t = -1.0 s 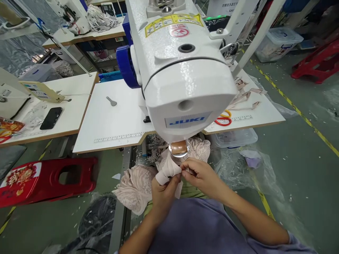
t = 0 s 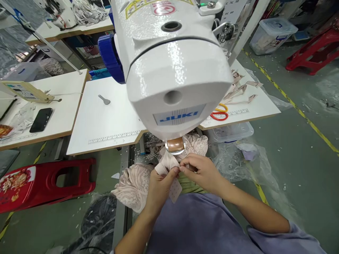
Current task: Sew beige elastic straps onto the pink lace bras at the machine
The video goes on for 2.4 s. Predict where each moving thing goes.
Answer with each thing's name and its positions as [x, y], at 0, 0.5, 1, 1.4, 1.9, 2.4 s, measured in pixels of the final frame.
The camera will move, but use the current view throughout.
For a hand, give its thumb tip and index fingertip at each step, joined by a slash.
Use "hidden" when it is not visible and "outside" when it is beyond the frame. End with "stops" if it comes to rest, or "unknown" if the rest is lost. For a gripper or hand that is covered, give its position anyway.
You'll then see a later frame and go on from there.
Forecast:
pink lace bra: [167, 168] [169, 164] [173, 165] [173, 164] [170, 164] [157, 154]
beige elastic strap: hidden [191, 164] [191, 168] [192, 165] [195, 162] [184, 140]
left hand: [178, 166]/[177, 174] [179, 167]/[180, 170] [183, 171]/[183, 174] [185, 168]/[181, 174] [173, 165]/[172, 163] [172, 178]/[167, 152]
right hand: [181, 166]/[181, 172] [189, 165]/[185, 163] [188, 170]/[187, 168] [185, 170]/[185, 170] [187, 167]/[185, 167] [183, 145]/[186, 150]

